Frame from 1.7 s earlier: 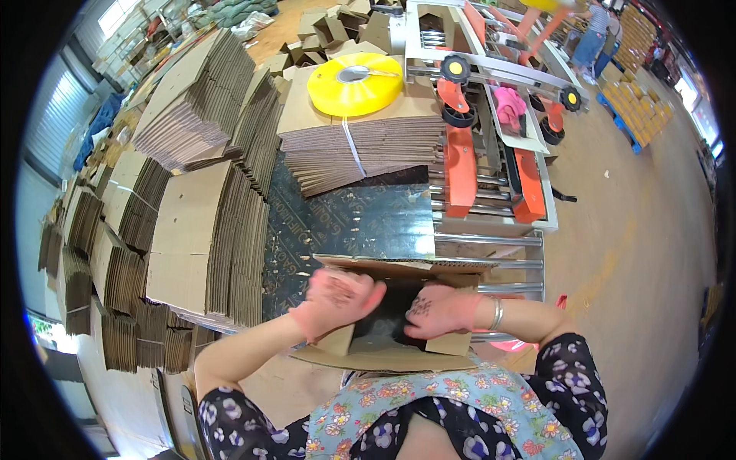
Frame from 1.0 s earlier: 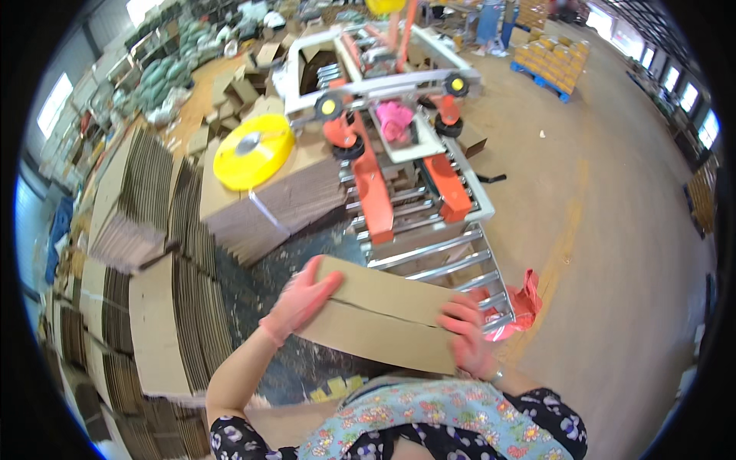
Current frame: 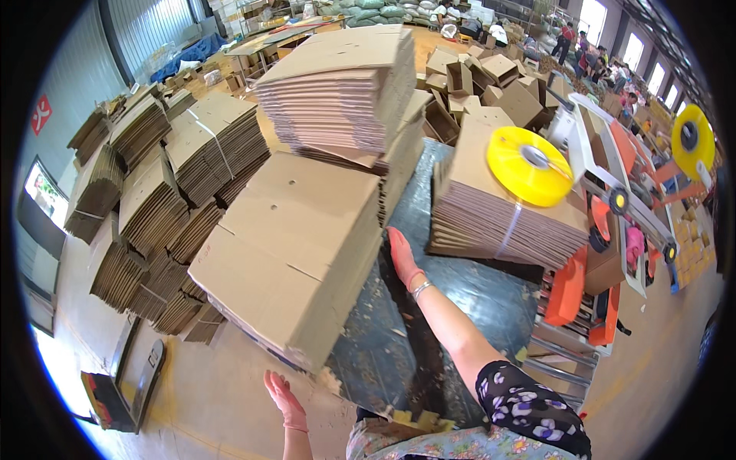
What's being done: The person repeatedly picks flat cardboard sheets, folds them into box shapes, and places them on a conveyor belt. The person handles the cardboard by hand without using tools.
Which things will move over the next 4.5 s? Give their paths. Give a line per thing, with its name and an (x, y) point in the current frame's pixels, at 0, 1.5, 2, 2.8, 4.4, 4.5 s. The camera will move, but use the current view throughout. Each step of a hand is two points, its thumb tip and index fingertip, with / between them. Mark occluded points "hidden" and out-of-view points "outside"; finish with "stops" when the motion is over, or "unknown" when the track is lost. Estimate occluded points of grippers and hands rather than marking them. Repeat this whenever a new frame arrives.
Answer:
stack of flat cardboard sheets: (297, 253) (530, 262) (543, 252) stops
brown cardboard box: hidden (492, 303) (520, 345) (529, 432) (633, 306) (633, 306)
brown cardboard box: hidden hidden hidden (564, 335) (524, 313) (523, 317)
left hand: (273, 375)/(268, 370) (403, 243)/(409, 268) (496, 339)/(508, 303) (465, 445)/(489, 412) (487, 314)/(492, 297) (485, 306)/(491, 284)
right hand: (390, 231)/(385, 228) (604, 277)/(599, 276) (522, 343)/(536, 328) (534, 427)/(546, 413) (528, 286)/(546, 257) (523, 291)/(539, 262)

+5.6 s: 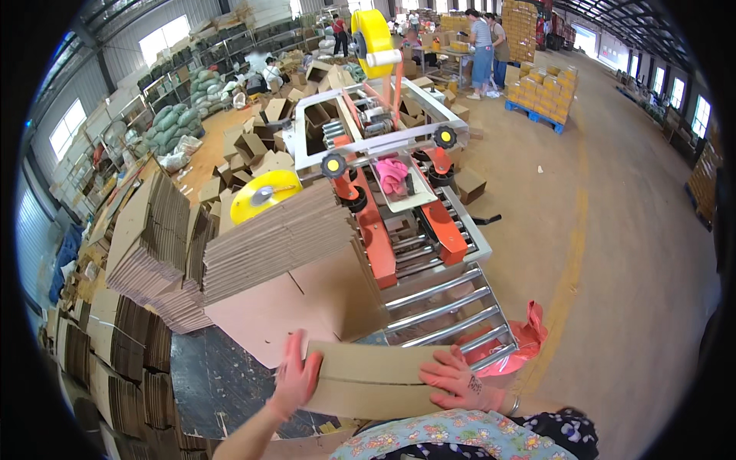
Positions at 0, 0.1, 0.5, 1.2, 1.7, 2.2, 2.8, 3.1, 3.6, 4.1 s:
brown cardboard box: (377, 379) (403, 356) (427, 244) (389, 215) hidden hidden hidden hidden hidden hidden
brown cardboard box: (297, 301) (297, 301) (297, 301) (303, 363) (350, 391) (454, 336) (438, 277) (426, 255) (399, 222) hidden
brown cardboard box: hidden hidden hidden (296, 298) (296, 298) (296, 298) (296, 298) (296, 298) (286, 317) (345, 395)
left hand: (322, 358)/(315, 335) (357, 330)/(355, 317) (443, 263)/(443, 248) (255, 337)/(237, 334) (326, 412)/(326, 394) (421, 286)/(418, 276) (458, 299)/(452, 268) (438, 272)/(436, 251) (274, 313)/(260, 294) (327, 381)/(310, 386)
right hand: (432, 388)/(426, 369) (461, 380)/(459, 364) (450, 278)/(457, 265) (369, 401)/(376, 393) (355, 381)/(342, 367) (497, 372)/(499, 355) (495, 308)/(490, 295) (456, 286)/(457, 271) (294, 297)/(287, 273) (389, 425)/(404, 412)

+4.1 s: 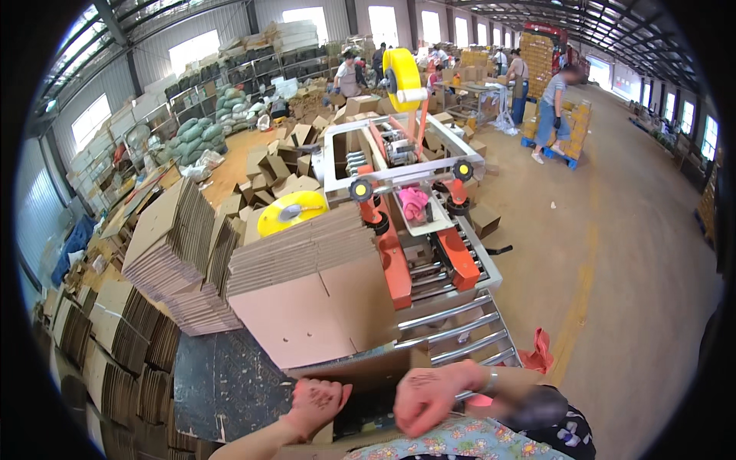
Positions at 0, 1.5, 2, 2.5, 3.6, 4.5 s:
brown cardboard box: (362, 397) (436, 248) hidden hidden hidden hidden
brown cardboard box: (316, 310) (320, 311) (384, 369) (373, 384) (425, 233) hidden
brown cardboard box: hidden hidden (327, 301) (327, 301) (313, 329) (337, 382)
left hand: (341, 388)/(324, 391) (302, 305)/(291, 292) (323, 358)/(317, 358) (327, 368)/(312, 341) (269, 326)/(266, 314) (322, 437)/(332, 412)
right hand: (403, 427)/(418, 416) (320, 298)/(313, 274) (392, 415)/(405, 414) (413, 381)/(407, 358) (307, 344)/(304, 330) (331, 414)/(324, 404)

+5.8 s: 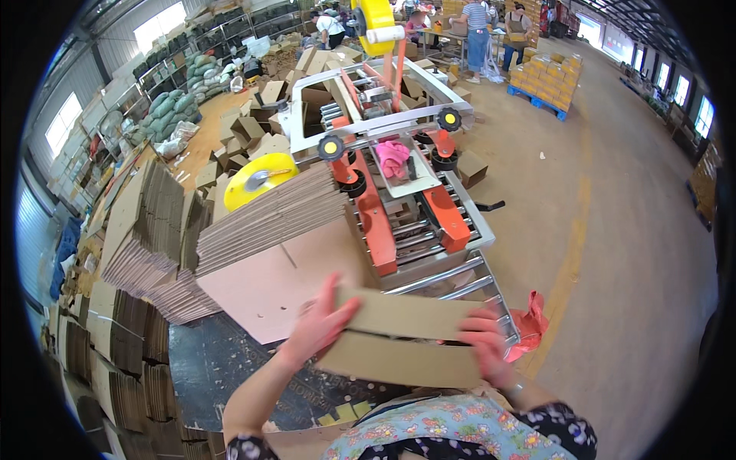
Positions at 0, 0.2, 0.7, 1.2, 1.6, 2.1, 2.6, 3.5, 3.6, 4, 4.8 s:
brown cardboard box: (403, 339) (461, 271) (405, 206) hidden hidden hidden hidden hidden hidden hidden hidden
brown cardboard box: (282, 278) (282, 278) (276, 287) (329, 378) (329, 384) (427, 323) (415, 218) hidden hidden hidden hidden
brown cardboard box: hidden hidden hidden (278, 284) (278, 284) (278, 284) (278, 284) (348, 358) (350, 373) (443, 311) (390, 200)
brown cardboard box: hidden hidden hidden hidden hidden hidden hidden (291, 270) (291, 270) (291, 270) (268, 297)
left hand: (360, 303)/(344, 280) (453, 232)/(453, 217) (254, 288)/(244, 276) (310, 360)/(295, 368) (323, 417)/(317, 388) (395, 276)/(393, 269) (332, 287)/(331, 279) (314, 396)/(311, 371) (317, 386)/(308, 355) (402, 275)/(406, 250) (234, 299)/(222, 282)
right hand: (471, 344)/(463, 336) (484, 311)/(484, 300) (275, 274)/(266, 243) (386, 410)/(399, 399) (348, 391)/(331, 380) (489, 353)/(486, 338) (337, 255)/(335, 231) (341, 378)/(329, 364) (355, 347)/(348, 327) (486, 347)/(492, 327) (272, 300)/(265, 286)

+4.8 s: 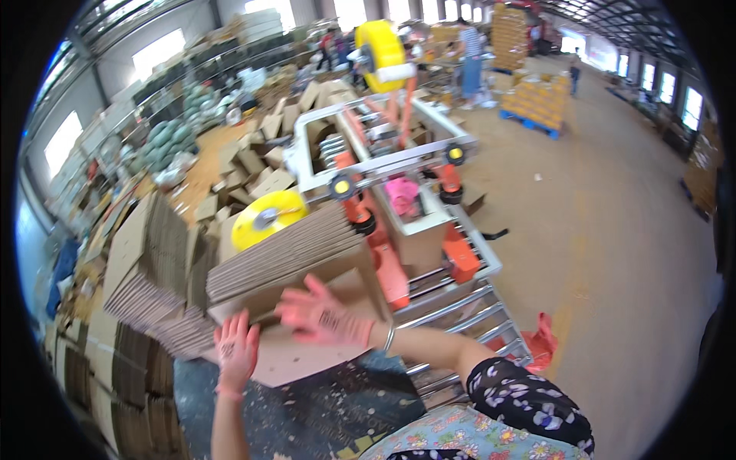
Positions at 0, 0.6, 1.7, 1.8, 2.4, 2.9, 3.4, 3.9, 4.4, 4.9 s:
brown cardboard box: (305, 333) (383, 417) (431, 254) (431, 254) hidden hidden hidden hidden hidden hidden
brown cardboard box: hidden (306, 311) (306, 311) (299, 311) (291, 322) (283, 337) (363, 404) (378, 399) (466, 294) (424, 238)
left hand: (255, 330)/(242, 313) (345, 448)/(339, 433) (350, 326)/(346, 320) (302, 323)/(294, 314) (347, 359)/(340, 360) (261, 340)/(244, 318) (355, 396)/(337, 403) (342, 394)/(331, 368) (477, 262)/(477, 248) (283, 305)/(266, 290)
right hand: (297, 333)/(290, 319) (374, 435)/(368, 426) (348, 291)/(342, 268) (298, 289)/(288, 264) (312, 294)/(313, 284) (296, 336)/(294, 321) (401, 434)/(411, 424) (437, 385)/(433, 372) (504, 324)/(504, 314) (300, 298)/(291, 268)

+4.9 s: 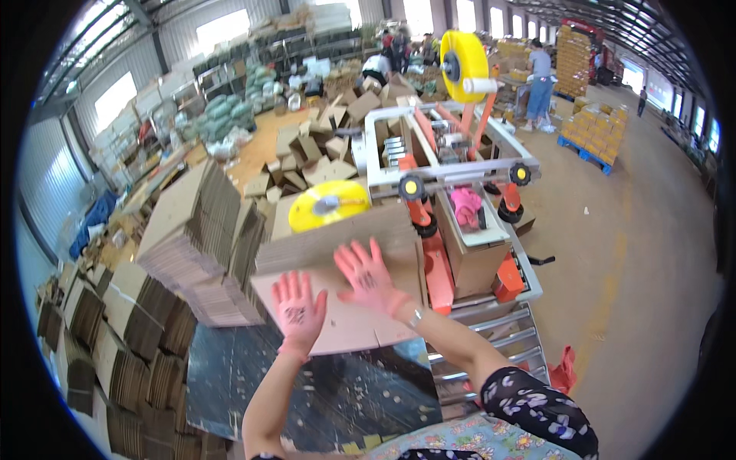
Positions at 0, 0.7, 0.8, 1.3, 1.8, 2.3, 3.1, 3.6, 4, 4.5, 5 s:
brown cardboard box: (339, 305) (383, 406) (382, 407) (481, 365) (491, 269) (467, 232) hidden hidden hidden hidden hidden
brown cardboard box: hidden (342, 294) (342, 294) (342, 294) (342, 294) (342, 324) (408, 393) (519, 336) (482, 264) (482, 264) hidden
brown cardboard box: hidden hidden hidden hidden hidden hidden (343, 291) (343, 291) (343, 291) (343, 337) (392, 395)
left hand: (325, 296)/(311, 278) (353, 430)/(351, 418) (346, 444)/(348, 428) (441, 330)/(436, 316) (457, 298)/(457, 285) (304, 308)/(293, 296) (376, 398)/(378, 370) (515, 285)/(513, 275) (385, 307)/(380, 305) (300, 296)/(277, 284) (360, 452)/(370, 427)
right hand: (343, 292)/(340, 261) (390, 435)/(379, 426) (389, 437)/(373, 425) (520, 400)/(525, 380) (493, 284)/(503, 272) (341, 339)/(340, 327) (450, 368)/(456, 351) (540, 375)/(542, 362) (375, 289)/(372, 261) (385, 378)/(386, 369) (402, 425)/(380, 414)

